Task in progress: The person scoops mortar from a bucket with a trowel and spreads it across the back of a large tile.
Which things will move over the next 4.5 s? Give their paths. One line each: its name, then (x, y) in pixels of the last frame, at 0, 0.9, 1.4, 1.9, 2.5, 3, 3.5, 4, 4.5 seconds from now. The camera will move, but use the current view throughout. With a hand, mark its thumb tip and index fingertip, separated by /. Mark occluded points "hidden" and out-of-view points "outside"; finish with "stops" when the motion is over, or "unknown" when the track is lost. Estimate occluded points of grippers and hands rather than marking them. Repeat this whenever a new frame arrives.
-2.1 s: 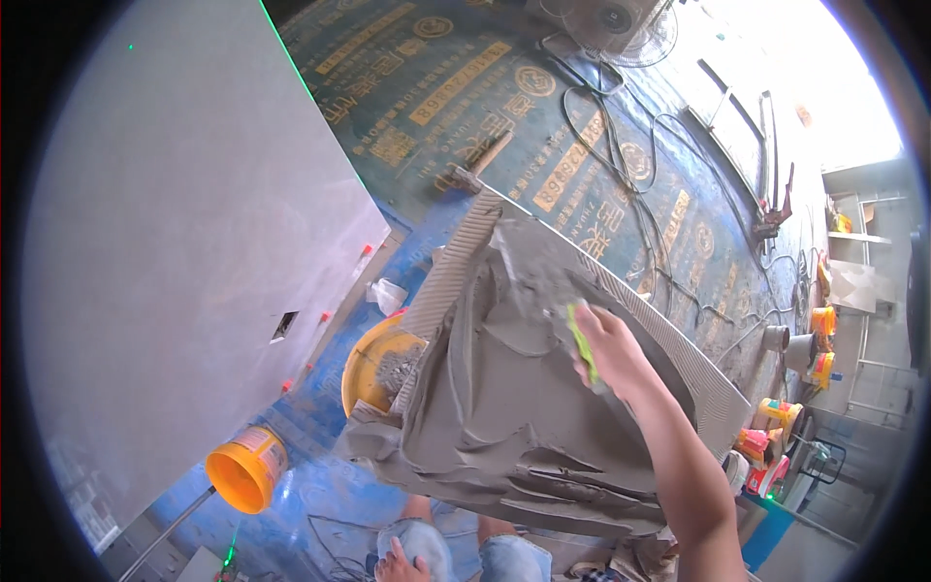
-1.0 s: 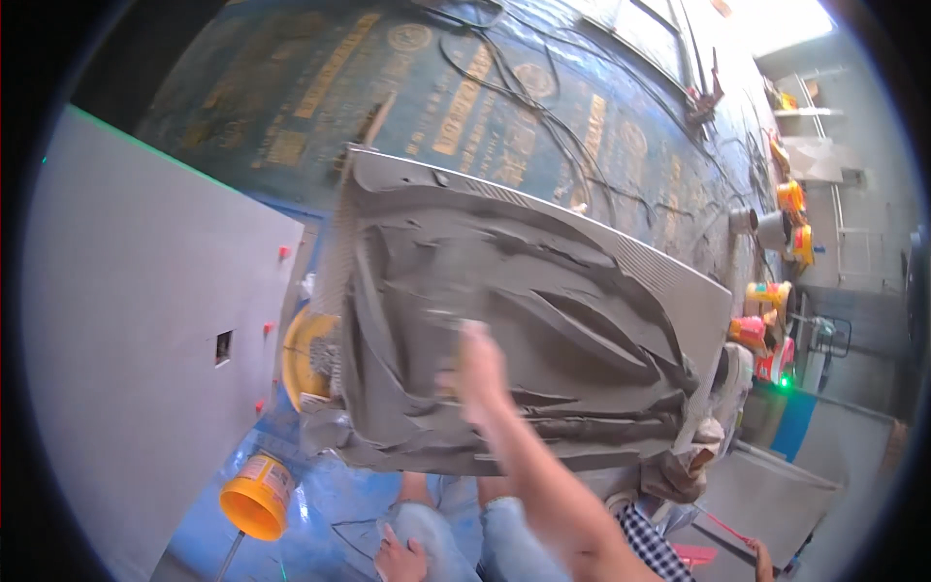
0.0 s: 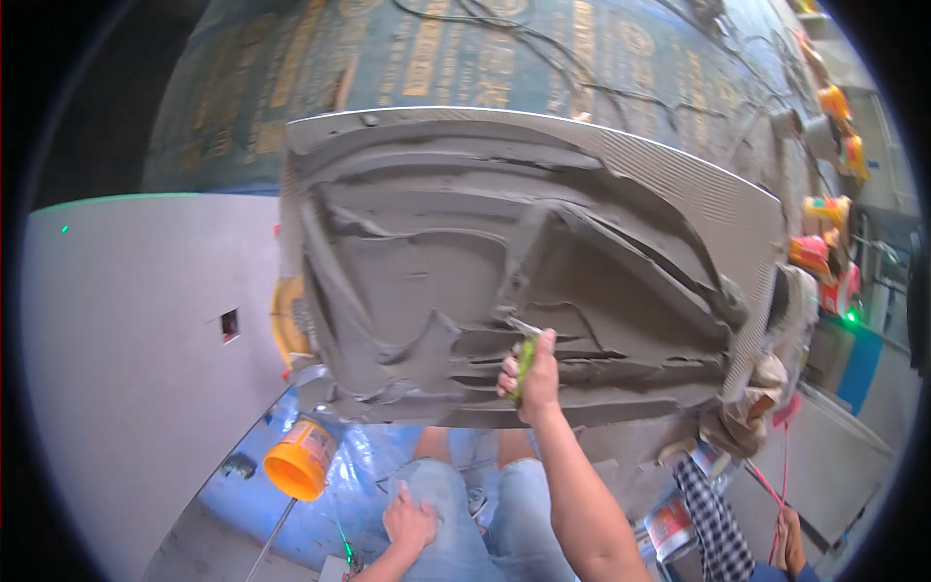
trowel with green handle: (519, 308) (412, 217) (344, 258) (295, 176) (301, 180) (282, 239) (264, 143) (334, 260) (372, 381)
left hand: (426, 503)/(399, 485) (445, 506)/(426, 494) (439, 504)/(410, 492) (437, 496)/(417, 486) (440, 499)/(428, 492) (436, 502)/(410, 491) stops
right hand: (554, 331)/(519, 354) (436, 227)/(464, 251) (361, 255)/(406, 269) (295, 170)/(330, 190) (312, 173)/(338, 145) (274, 223)/(312, 195) (271, 151)/(298, 129) (347, 269)/(382, 246) (392, 404)/(416, 383)

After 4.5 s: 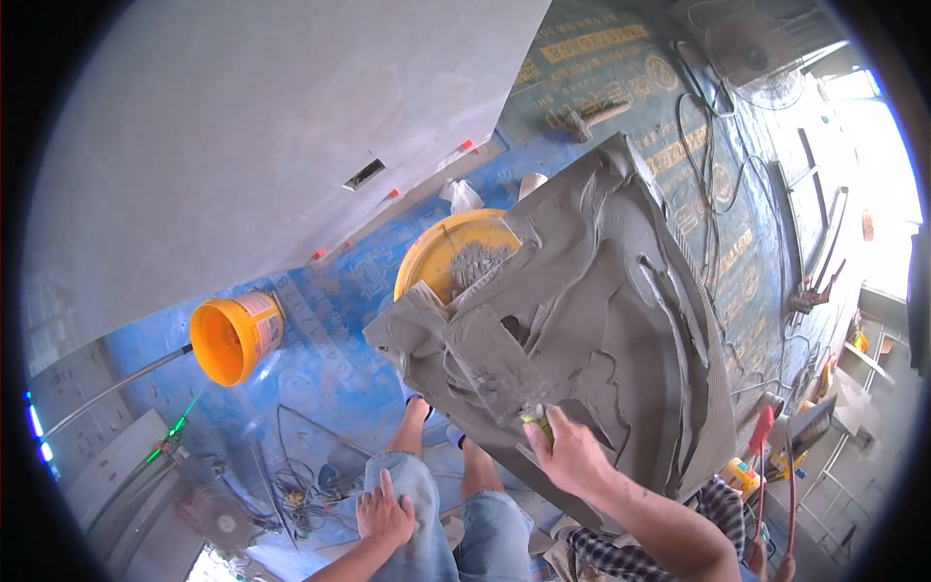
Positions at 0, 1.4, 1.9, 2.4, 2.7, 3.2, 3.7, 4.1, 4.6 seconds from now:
trowel with green handle: (508, 387) (424, 373) (347, 384) (431, 397) (375, 375) (409, 421) (503, 487) (599, 512) (658, 490)
left hand: (407, 500)/(381, 472) (405, 504)/(381, 477) (401, 504)/(384, 478) (389, 503)/(374, 474) (377, 492)/(358, 460) (366, 485)/(357, 462) (367, 502)/(354, 471) (363, 508)/(351, 477) (364, 493)/(348, 484)
right hand: (533, 426)/(549, 418) (398, 434)/(424, 436) (343, 439)/(367, 443) (388, 446)/(394, 453) (335, 426)/(343, 435) (371, 471)/(389, 475) (486, 517)/(465, 516) (579, 532)/(578, 535) (652, 500)/(640, 494)

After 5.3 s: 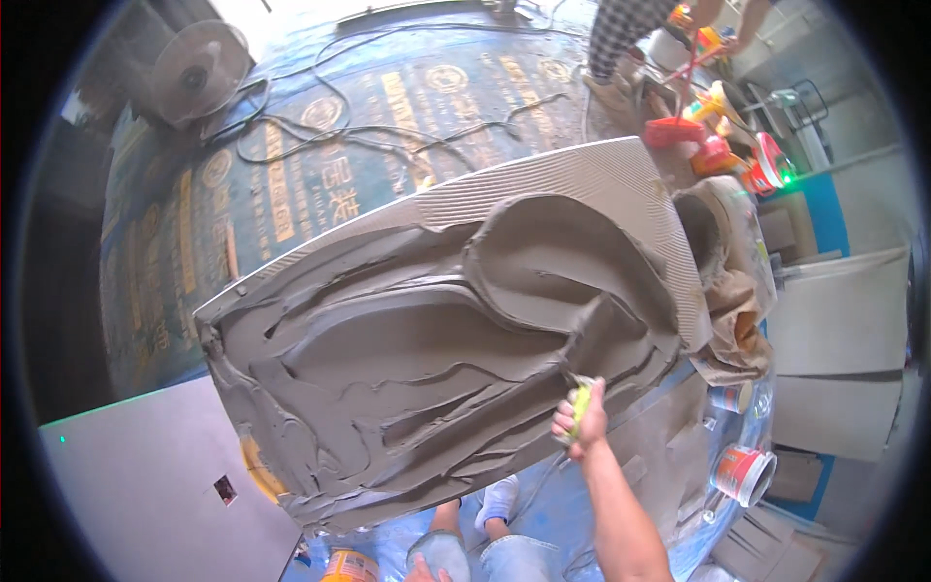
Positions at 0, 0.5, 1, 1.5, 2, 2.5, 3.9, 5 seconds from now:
trowel with green handle: (594, 358) (349, 351) (512, 334) (597, 312) (682, 309) (700, 351) (690, 368) (495, 495)
left hand: (441, 574)/(426, 572) (434, 573)/(422, 572) (460, 564)/(453, 574) (468, 568)/(465, 579) (522, 540)/(506, 552) (481, 546)/(447, 536) (525, 549)/(500, 553) outside
right hand: (604, 377)/(577, 401) (366, 388)/(398, 379) (528, 362)/(547, 364) (620, 336)/(633, 341) (693, 330)/(702, 338) (705, 371)/(709, 388) (695, 392)/(684, 405) (534, 522)/(536, 512)

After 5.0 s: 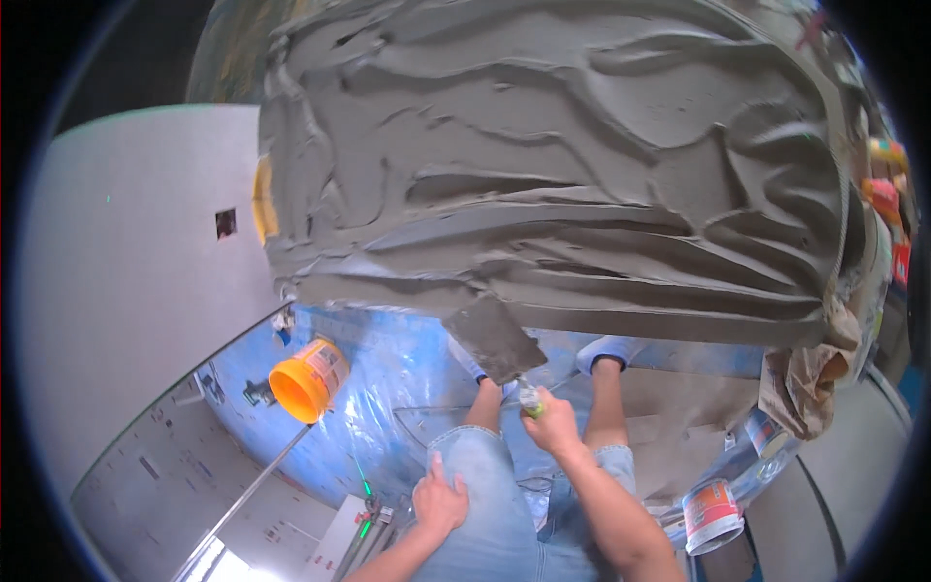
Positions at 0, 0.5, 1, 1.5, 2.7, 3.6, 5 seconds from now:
trowel with green handle: (503, 351) (372, 327) (342, 355) (493, 261) (799, 279) (849, 212) (810, 292)
left hand: (461, 479)/(434, 456) (455, 483)/(430, 461) (451, 482)/(432, 460) (445, 477)/(426, 454) (512, 472)/(477, 460) (554, 461)/(517, 457) (560, 411)/(519, 397)
right hand: (524, 410)/(533, 400) (399, 386)/(408, 375) (367, 399)/(382, 389) (491, 349)/(516, 335) (801, 329)/(801, 330) (856, 240)/(841, 254) (809, 310)/(781, 317)

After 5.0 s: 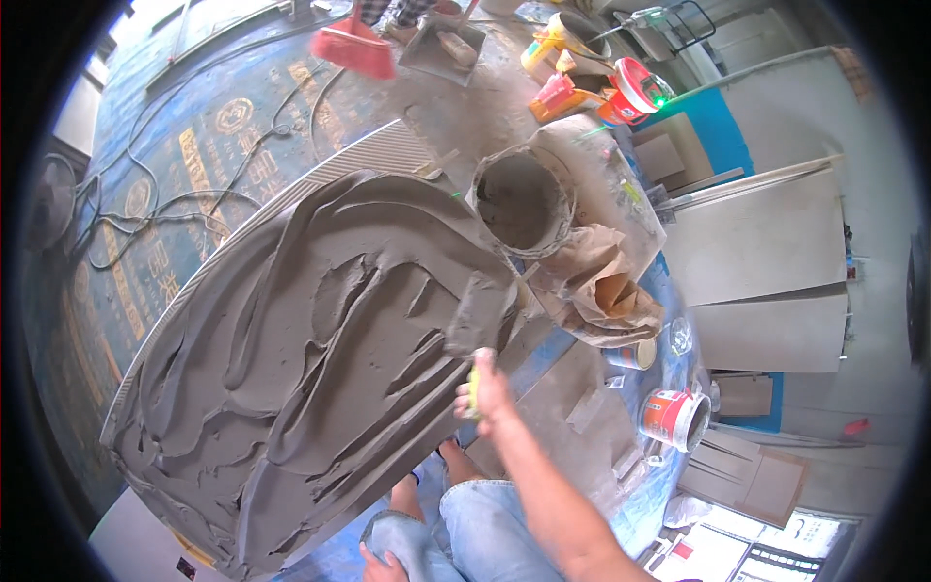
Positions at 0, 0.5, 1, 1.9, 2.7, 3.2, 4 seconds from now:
trowel with green handle: (479, 332) (524, 375) (440, 278) (580, 344) (479, 227) (510, 331) (556, 361)
left hand: (394, 551)/(379, 556) (396, 544)/(383, 556) (411, 540)/(392, 550) (409, 532)/(384, 537) (412, 537)/(384, 539) (416, 541)/(396, 550) (402, 560)/(368, 560)
right hand: (485, 349)/(472, 373) (542, 401)/(527, 424) (436, 297)/(404, 317) (571, 366)/(573, 378) (490, 238)/(466, 255) (517, 363)/(512, 384) (579, 386)/(582, 399)

